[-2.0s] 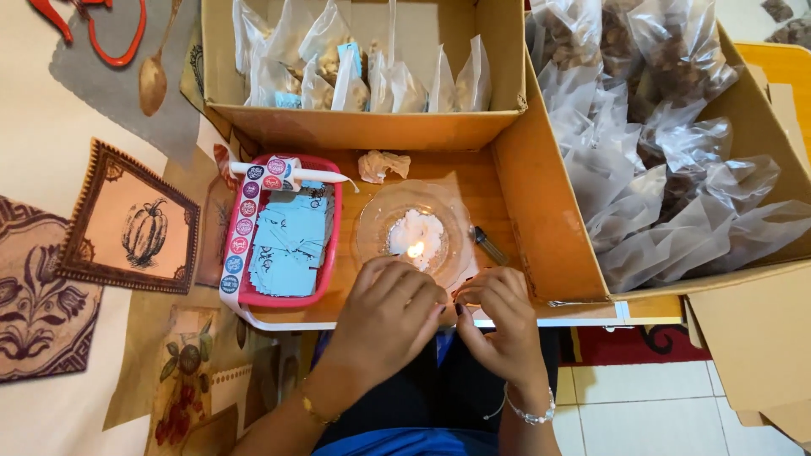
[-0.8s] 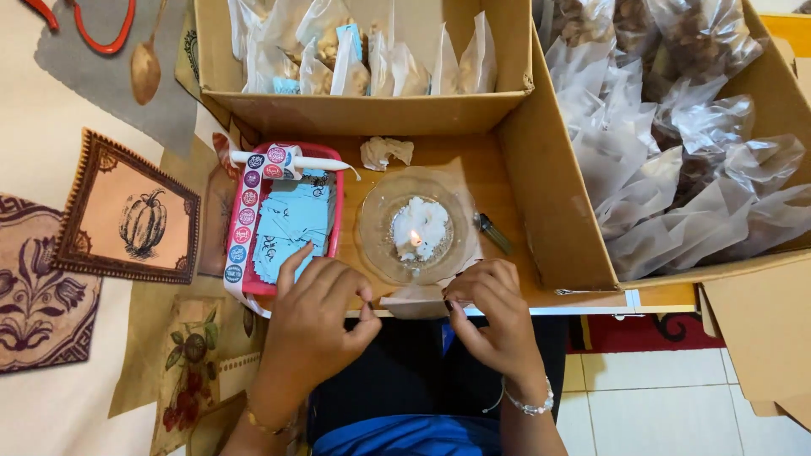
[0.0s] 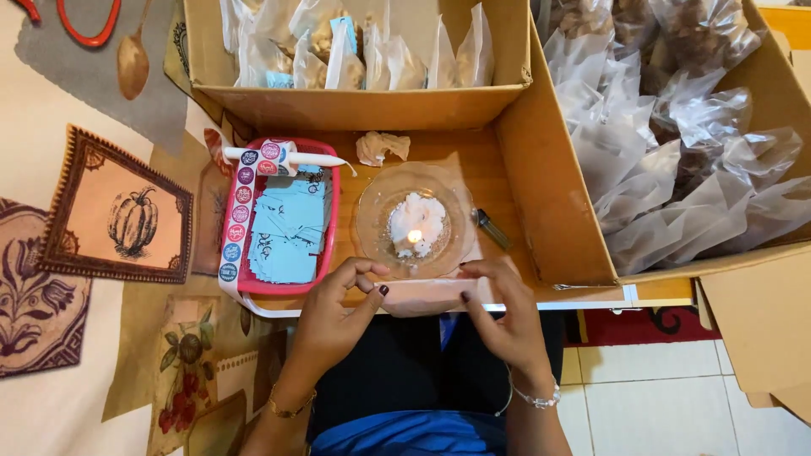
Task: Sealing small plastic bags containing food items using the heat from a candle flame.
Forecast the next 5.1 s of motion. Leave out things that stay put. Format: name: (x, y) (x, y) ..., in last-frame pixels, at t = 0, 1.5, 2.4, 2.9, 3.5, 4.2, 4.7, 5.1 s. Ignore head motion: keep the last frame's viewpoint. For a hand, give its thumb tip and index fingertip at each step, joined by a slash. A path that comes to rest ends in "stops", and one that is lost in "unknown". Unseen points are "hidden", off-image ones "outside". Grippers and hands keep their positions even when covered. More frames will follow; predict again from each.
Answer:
small clear snack bag with blue label: (422, 298) (430, 301) (436, 301) (429, 295) (443, 301) (447, 299) (440, 292) (445, 298)
left hand: (378, 292)/(385, 272) (419, 315)/(426, 294) (427, 302)/(429, 294) (428, 297)/(428, 296) (427, 303)/(432, 305) (430, 305)/(436, 307) (435, 298)/(440, 302) (435, 301)/(436, 301)
right hand: (464, 289)/(462, 269) (450, 307)/(442, 294) (453, 291)/(456, 284) (436, 294)/(437, 294) (468, 290)/(472, 290) (470, 290)/(475, 290) (449, 304)/(453, 296) (454, 302)/(454, 294)

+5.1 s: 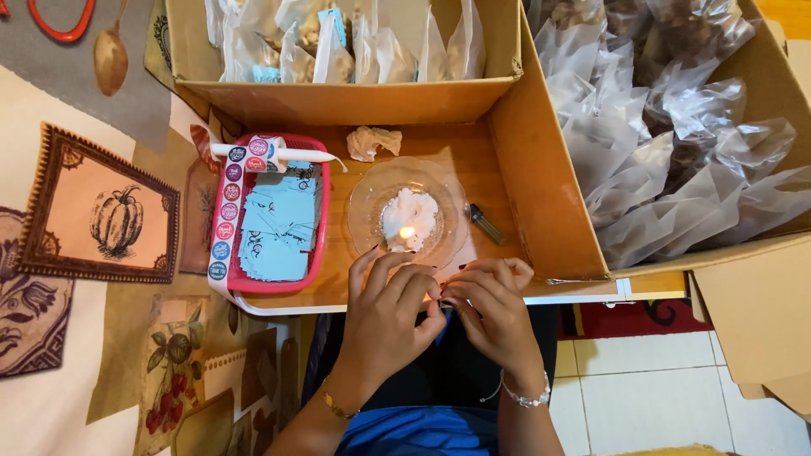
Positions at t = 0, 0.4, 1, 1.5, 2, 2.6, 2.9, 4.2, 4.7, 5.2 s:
small clear snack bag with blue label: (440, 293) (440, 293) (433, 295) (434, 296) (445, 293) (441, 306) (430, 300) (433, 287) (427, 293) (422, 296)
left hand: (429, 296)/(430, 296) (428, 294)/(430, 289) (403, 294)/(403, 295) (336, 292)/(333, 295) (432, 291)/(428, 290) (426, 281)/(435, 284) (415, 276)/(420, 275) (405, 249)/(411, 251) (396, 261)/(402, 260) (391, 268)/(399, 264)
right hand: (449, 296)/(449, 289) (449, 295)/(447, 289) (464, 292)/(462, 288) (475, 286)/(474, 286) (461, 283)/(459, 276) (478, 265)/(445, 279) (455, 258)/(448, 275) (440, 229)/(435, 243) (434, 231)/(427, 245) (427, 236)/(423, 253)

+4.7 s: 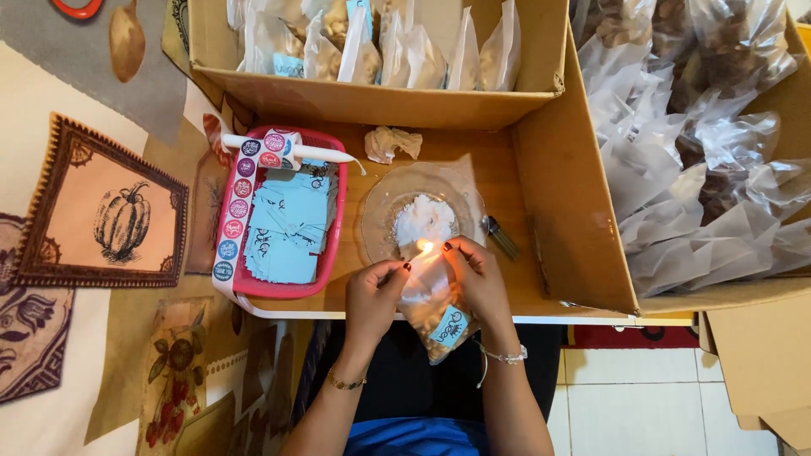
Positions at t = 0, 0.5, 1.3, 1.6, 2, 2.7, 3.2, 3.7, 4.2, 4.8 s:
small clear snack bag with blue label: (436, 310) (430, 313) (432, 314) (439, 305) (443, 301) (429, 313) (444, 310) (463, 318) stops
left hand: (405, 273)/(411, 272) (399, 280)/(407, 276) (402, 279)/(407, 275) (412, 266)/(417, 264) (417, 261)/(424, 258) (397, 280)/(403, 274) (435, 319)/(436, 315) (450, 324)/(453, 318) (444, 323)/(454, 315) (441, 320)/(453, 316)
right hand: (448, 247)/(440, 261) (440, 252)/(435, 270) (443, 252)/(440, 272) (455, 243)/(447, 254) (458, 241)/(451, 252) (439, 250)/(432, 268) (468, 285)/(454, 285) (486, 311)/(478, 289) (492, 347)/(502, 254) (479, 351)/(491, 269)

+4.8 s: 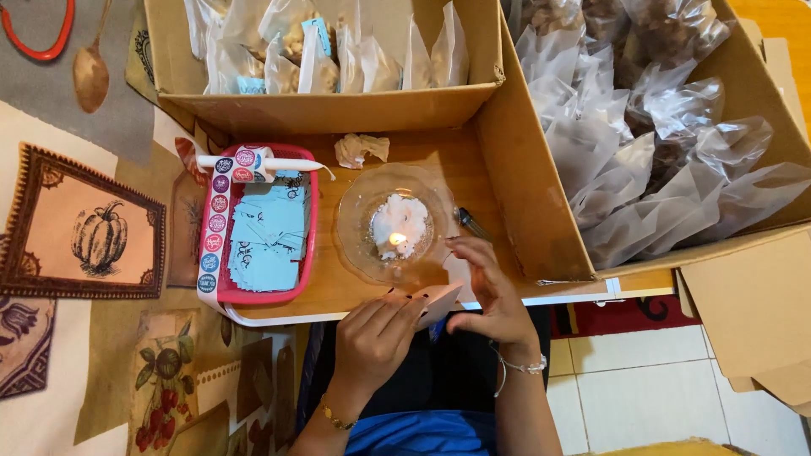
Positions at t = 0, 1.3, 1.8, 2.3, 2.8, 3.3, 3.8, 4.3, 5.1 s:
small clear snack bag with blue label: (436, 304) (433, 304) (429, 306) (428, 305) (428, 301) (415, 291) (406, 288) (403, 287) (421, 283)
left hand: (414, 305)/(423, 299) (410, 305)/(423, 296) (417, 303)/(422, 295) (408, 299)/(416, 294) (417, 293)/(420, 289) (395, 277)/(397, 266) (364, 272)/(376, 268) (361, 265)/(369, 259) (381, 257)/(388, 254)
right hand: (448, 328)/(453, 250) (438, 307)/(466, 227) (445, 288)/(464, 251) (452, 283)/(467, 233) (432, 282)/(431, 286) (424, 259)/(426, 257) (419, 253)/(418, 250) (415, 246)/(415, 248) (436, 244)/(431, 237)

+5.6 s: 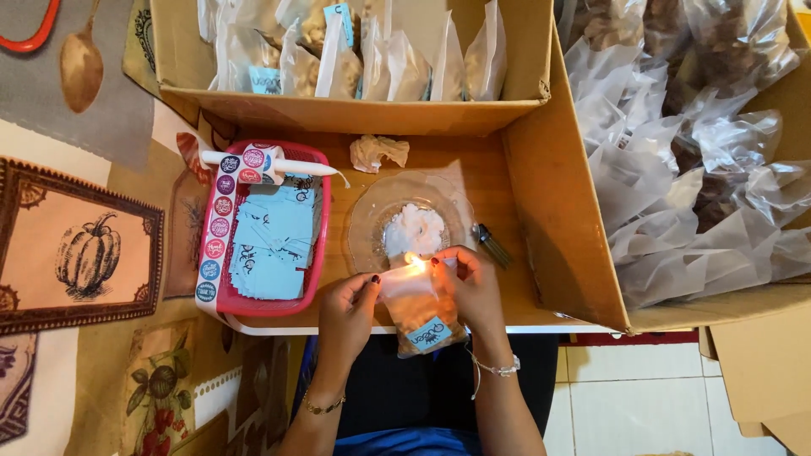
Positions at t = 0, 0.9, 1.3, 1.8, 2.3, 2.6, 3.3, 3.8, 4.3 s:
left hand: (374, 281)/(383, 273) (388, 277)/(395, 271) (376, 284)/(385, 277) (362, 288)/(372, 280) (367, 282)/(375, 274) (367, 282)/(378, 277) (377, 277)/(385, 271) (383, 275)/(392, 268) (391, 305)/(401, 304)
right hand: (435, 265)/(433, 262) (450, 266)/(447, 260) (439, 265)/(436, 263) (433, 267)/(428, 268) (435, 265)/(436, 266) (437, 264)/(437, 267) (450, 262)/(446, 264) (455, 262)/(453, 262) (472, 281)/(468, 282)

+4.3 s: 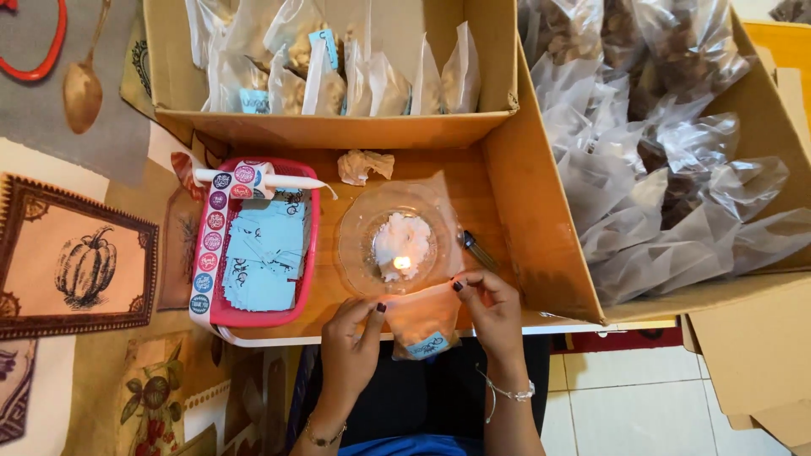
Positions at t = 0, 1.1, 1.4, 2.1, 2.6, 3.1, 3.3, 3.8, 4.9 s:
small clear snack bag with blue label: (422, 322) (427, 335) (426, 338) (419, 340) (418, 339) (417, 340) (412, 339) (420, 344) (426, 342)
left hand: (381, 307)/(391, 306) (404, 332)/(407, 326) (406, 333)/(408, 330) (408, 336)/(408, 332) (410, 338)/(408, 334) (402, 339)/(407, 340) (405, 340)/(408, 340) (408, 339)/(406, 334) (417, 336)/(413, 325)
right hand: (458, 282)/(455, 283) (446, 325)/(446, 312) (446, 330)/(451, 326) (428, 340)/(435, 323) (426, 342)/(429, 330) (428, 344)/(424, 330) (428, 336)/(421, 330) (437, 339)/(426, 326) (433, 329)/(429, 327)

